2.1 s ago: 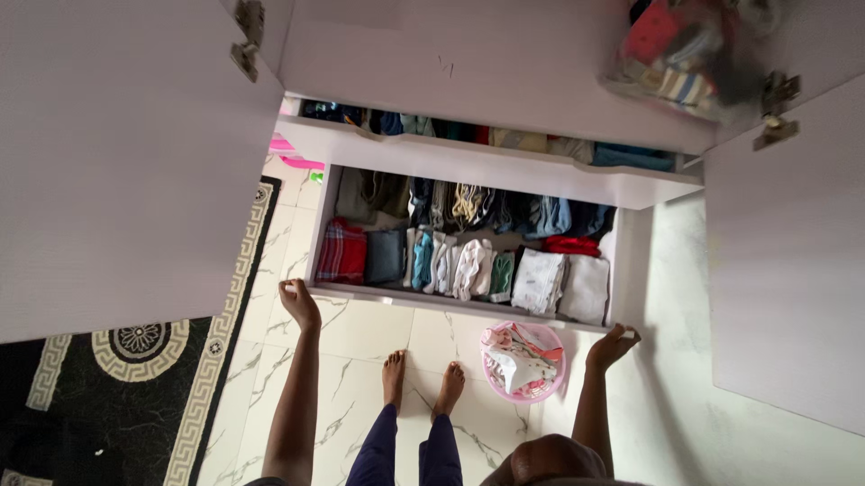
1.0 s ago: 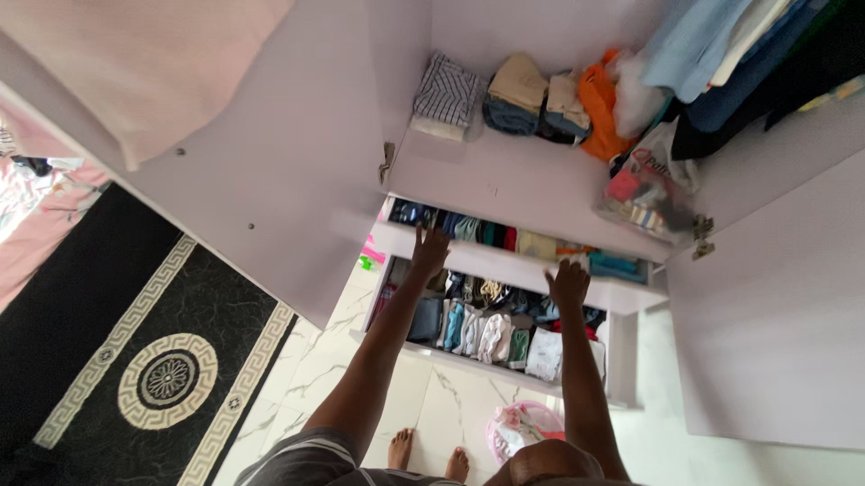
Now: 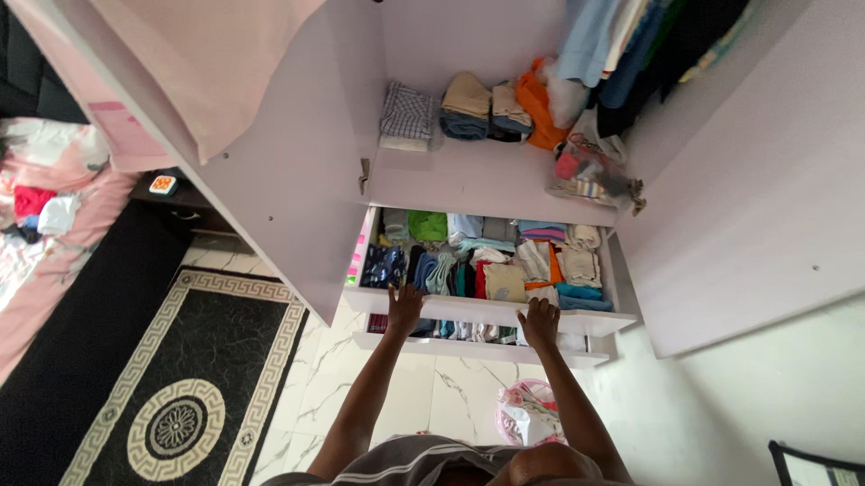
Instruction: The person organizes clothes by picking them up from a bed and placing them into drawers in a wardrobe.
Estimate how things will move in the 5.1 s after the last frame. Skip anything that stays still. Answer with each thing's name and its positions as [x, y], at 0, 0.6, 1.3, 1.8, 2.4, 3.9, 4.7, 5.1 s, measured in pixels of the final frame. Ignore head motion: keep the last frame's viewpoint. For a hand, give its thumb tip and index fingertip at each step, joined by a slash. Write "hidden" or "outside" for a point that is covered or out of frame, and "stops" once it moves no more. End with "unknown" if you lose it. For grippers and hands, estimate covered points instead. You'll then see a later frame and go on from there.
upper wardrobe drawer with folded clothes: [487, 267] [479, 266] [458, 371] [458, 371] hidden hidden hidden hidden
folded white garment: [58, 215] [58, 215] [58, 215] [58, 215] [58, 215] outside outside outside
left hand: [426, 299]/[422, 288] [417, 303]/[411, 293] outside/[273, 470] outside outside outside outside outside
right hand: [513, 307]/[531, 297] [507, 315]/[525, 305] [456, 429]/[448, 412] outside [25, 422]/[18, 410] outside outside outside

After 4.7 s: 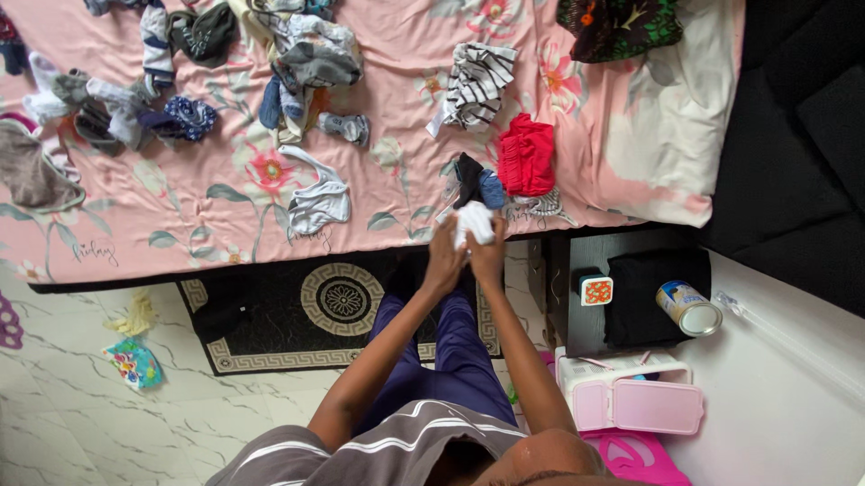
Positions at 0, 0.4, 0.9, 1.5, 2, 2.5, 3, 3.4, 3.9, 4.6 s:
folded white garment: [473, 223] [386, 191] [389, 201] stops
red shorts: [526, 157] [526, 157] [526, 157] [586, 126] [608, 130] stops
black and white striped garment: [477, 85] [477, 85] [477, 85] [481, 69] [470, 175] [436, 182] [442, 136] [433, 140] [454, 138] [456, 120]
left hand: [465, 243]/[451, 216] [413, 208]/[373, 190] [434, 203]/[394, 183] [482, 102]/[455, 82] [449, 193]/[457, 164] [410, 177]/[419, 185] [427, 146]/[425, 141] [432, 134]/[433, 128] [435, 144]/[428, 109] [435, 123]/[432, 102]
right hand: [466, 233]/[484, 220] [386, 191]/[390, 172] [531, 163]/[548, 157] [594, 131]/[604, 128] [522, 155]/[534, 136] [467, 178]/[465, 151] [482, 133]/[487, 107] [464, 146]/[466, 136] [506, 125]/[497, 113] [503, 83]/[507, 66]

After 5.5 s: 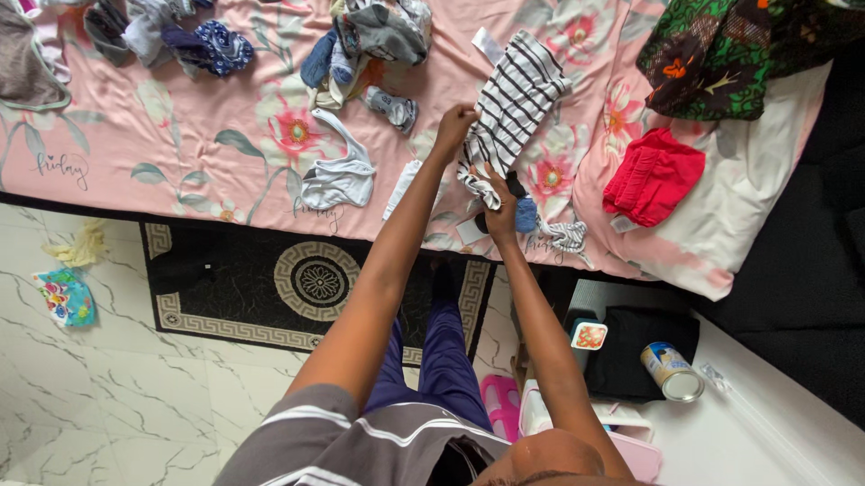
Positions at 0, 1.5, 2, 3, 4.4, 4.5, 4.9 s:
folded white garment: [403, 190] [403, 190] [403, 190] [417, 201] [404, 244] [403, 249] [442, 286]
red shorts: [654, 177] [654, 177] [654, 177] [654, 177] [642, 173] [637, 186] [500, 305]
black and white striped garment: [514, 111] [523, 109] [519, 103] [505, 110] [431, 221] [432, 227] hidden
left hand: [481, 110]/[482, 109] [494, 131]/[484, 115] [478, 124]/[475, 127] [418, 195]/[400, 187] [397, 240]/[402, 226] [398, 244]/[404, 233] [452, 288]/[462, 277]
right hand: [483, 194]/[480, 173] [510, 126]/[528, 111] [499, 153]/[503, 125] [505, 106]/[509, 102] [648, 170]/[671, 160] [647, 184]/[659, 174] [515, 356]/[527, 326]

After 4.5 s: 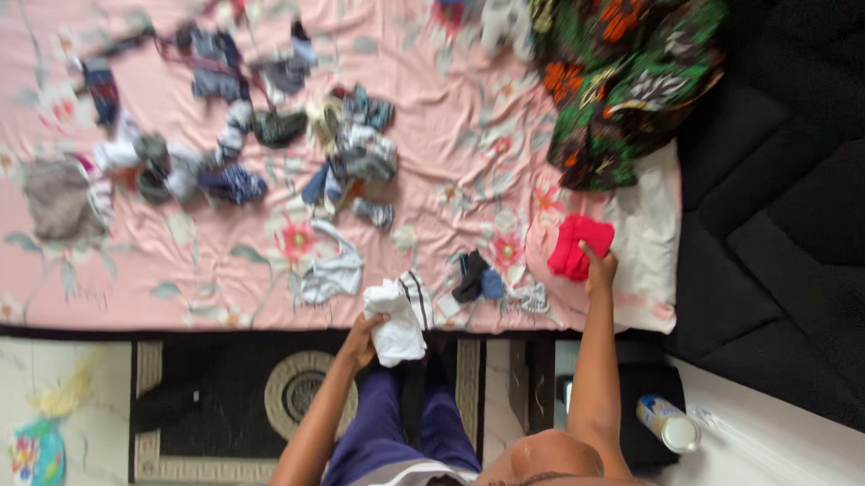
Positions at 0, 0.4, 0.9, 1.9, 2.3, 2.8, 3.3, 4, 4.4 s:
folded white garment: [392, 324] [429, 356] outside outside outside hidden hidden hidden hidden
red shorts: [580, 247] [487, 389] outside outside outside outside outside outside outside
black and white striped garment: [415, 300] hidden hidden hidden hidden hidden outside outside outside
left hand: [387, 318]/[391, 309] [438, 344]/[446, 336] outside outside outside outside outside outside outside
right hand: [580, 238]/[588, 230] [502, 390]/[508, 363] outside outside outside outside outside outside outside

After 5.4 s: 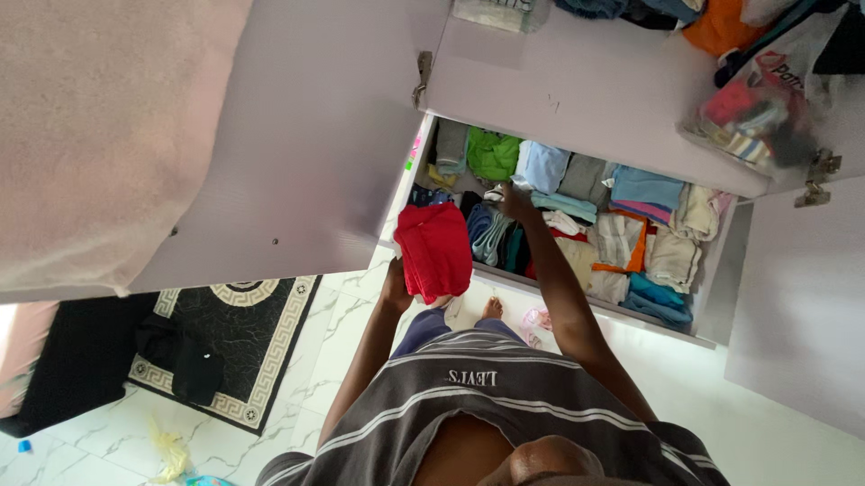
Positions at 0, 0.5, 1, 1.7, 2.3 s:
folded white garment: hidden hidden [435, 231] [441, 170] [485, 124]
red shorts: [434, 251] [422, 248] [482, 225] [509, 171] [567, 135]
black and white striped garment: [497, 194] [492, 195] [498, 218] [508, 256] [508, 256]
left hand: [409, 256]/[422, 252] [391, 250]/[408, 243] [443, 223]/[438, 217] [442, 155]/[409, 144] [468, 272]/[473, 269]
right hand: [486, 196]/[493, 174] [480, 200]/[494, 179] [501, 219]/[502, 214] [520, 160]/[533, 147] [602, 292]/[598, 285]

